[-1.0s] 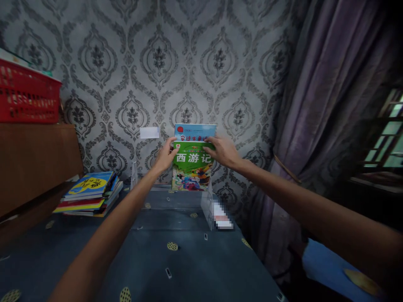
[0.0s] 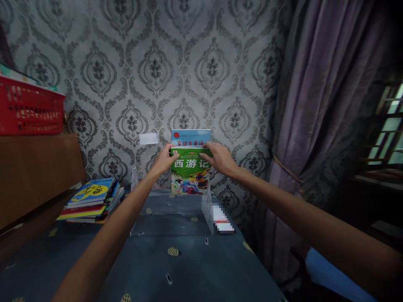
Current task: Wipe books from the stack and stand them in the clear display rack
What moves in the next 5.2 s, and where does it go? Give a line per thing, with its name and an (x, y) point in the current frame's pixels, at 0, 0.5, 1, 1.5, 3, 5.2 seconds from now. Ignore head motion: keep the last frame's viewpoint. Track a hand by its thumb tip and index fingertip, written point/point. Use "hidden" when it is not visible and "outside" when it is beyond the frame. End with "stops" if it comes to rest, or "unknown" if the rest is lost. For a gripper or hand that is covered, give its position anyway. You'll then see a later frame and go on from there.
green Journey to the West book: (190, 171) (191, 172) (191, 172) (191, 172) (191, 172) (188, 191)
teal picture book with orange carp: hidden hidden hidden hidden (191, 141) (197, 162)
left hand: (179, 155)/(177, 150) (176, 143)/(171, 150) (183, 149)/(178, 150) (183, 149)/(182, 150) (184, 124)/(180, 127) (194, 141)/(191, 143)
right hand: (201, 154)/(201, 150) (201, 155)/(201, 152) (201, 155)/(201, 152) (202, 154)/(201, 151) (202, 154)/(201, 150) (205, 174)/(207, 172)

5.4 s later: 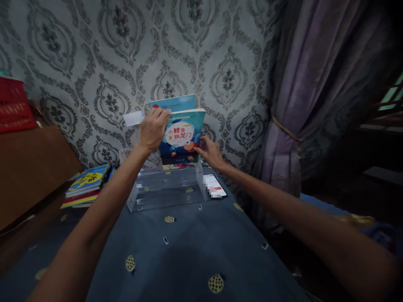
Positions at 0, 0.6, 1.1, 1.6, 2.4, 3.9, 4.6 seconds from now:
teal picture book with orange carp: (181, 138) (178, 144) (178, 145) (176, 145) stops
thin white booklet: hidden hidden hidden hidden hidden (114, 102) (129, 97)
left hand: (169, 118)/(172, 115) (161, 134)/(153, 119) (160, 147)/(161, 147) (156, 133)/(157, 137) (146, 123)/(162, 137) (84, 82)/(69, 77) (100, 88)/(90, 82)
right hand: (193, 148)/(196, 142) (196, 146)/(194, 140) (196, 146)/(193, 144) (188, 130)/(193, 114) (173, 128)/(176, 117) (173, 133)/(169, 128) (173, 133)/(168, 127)

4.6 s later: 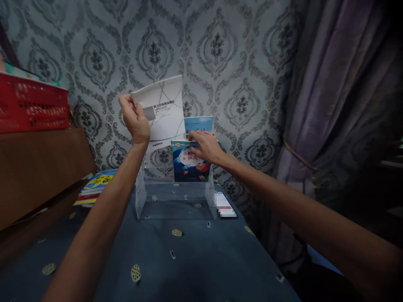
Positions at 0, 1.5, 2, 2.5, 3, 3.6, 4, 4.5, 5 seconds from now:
thin white booklet: (161, 113) (170, 168) (170, 149) hidden hidden hidden hidden hidden hidden
left hand: (139, 104)/(134, 100) (171, 161)/(171, 161) (172, 159)/(170, 158) (172, 165)/(173, 164) (172, 168)/(174, 167) (170, 172)/(173, 170) (172, 171)/(174, 168) (174, 159)/(174, 162) (174, 159)/(174, 160)
right hand: (191, 147)/(187, 142) (210, 153)/(212, 135) (210, 156)/(209, 143) (209, 157)/(208, 146) (209, 160)/(208, 150) (207, 165)/(207, 158) (208, 167)/(207, 159) (211, 152)/(208, 150) (209, 153)/(207, 152)

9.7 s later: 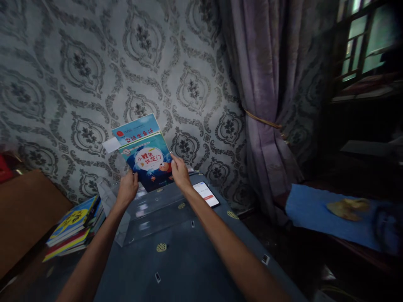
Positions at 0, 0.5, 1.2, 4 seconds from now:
left hand: (136, 173)/(138, 174) (137, 174)/(136, 168) (139, 169)/(134, 165) (113, 197)/(110, 183)
right hand: (172, 160)/(167, 154) (168, 161)/(167, 150) (169, 152)/(167, 147) (158, 167)/(158, 160)

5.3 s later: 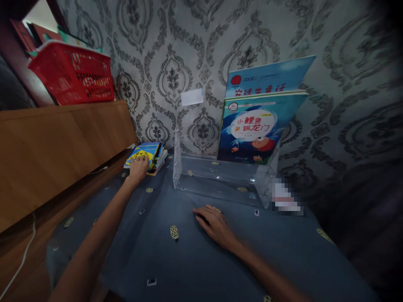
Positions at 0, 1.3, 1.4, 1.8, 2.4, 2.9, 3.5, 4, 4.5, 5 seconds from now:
blue book with yellow heart: (142, 155) (148, 201) (148, 201) (166, 213) (191, 221) (194, 230) (203, 235) (213, 241) stops
left hand: (145, 163)/(147, 158) (148, 184)/(146, 180) (148, 184)/(146, 181) (155, 192)/(152, 192) (170, 203)/(170, 195) (178, 208)/(174, 209) (190, 206)/(189, 201) (189, 206)/(189, 201) (187, 207)/(192, 203) (187, 207)/(192, 203)
right hand: (198, 216)/(191, 212) (198, 216)/(191, 214) (198, 216)/(191, 214) (196, 217)/(191, 212) (217, 213)/(212, 204) (215, 242)/(214, 213) (219, 231)/(217, 217) (222, 227)/(217, 211) (217, 216)/(211, 205) (214, 223)/(206, 216)

